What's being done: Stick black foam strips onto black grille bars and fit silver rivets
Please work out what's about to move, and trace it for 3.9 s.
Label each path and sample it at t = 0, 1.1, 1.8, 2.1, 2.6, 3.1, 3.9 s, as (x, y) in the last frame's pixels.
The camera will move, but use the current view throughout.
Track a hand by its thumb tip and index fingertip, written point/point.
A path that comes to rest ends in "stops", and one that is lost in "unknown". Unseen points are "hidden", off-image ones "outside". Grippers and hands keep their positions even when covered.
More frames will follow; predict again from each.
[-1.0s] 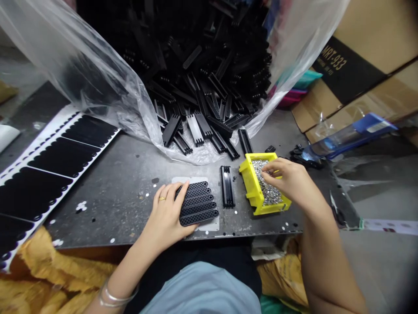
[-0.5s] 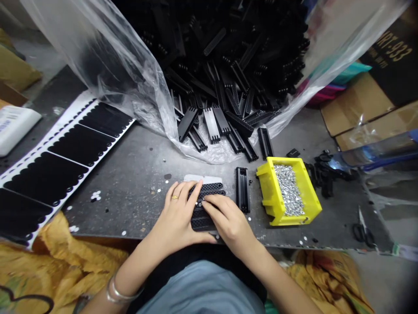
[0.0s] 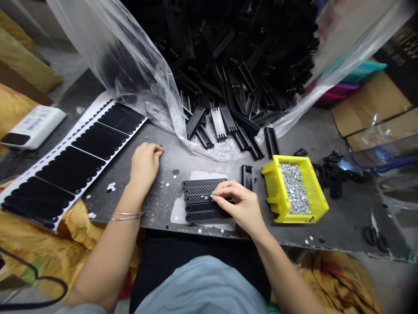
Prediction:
left hand: (159, 152)/(162, 152) (183, 188)/(189, 182) (178, 204)/(190, 184) (180, 204)/(191, 184) (199, 199)/(205, 197) (182, 196)/(190, 193) (194, 203)/(201, 200)
right hand: (215, 197)/(214, 197) (303, 193)/(296, 186) (228, 187)/(222, 182) (228, 191)/(221, 182) (218, 197)/(217, 196) (228, 194)/(225, 187) (232, 192)/(228, 190)

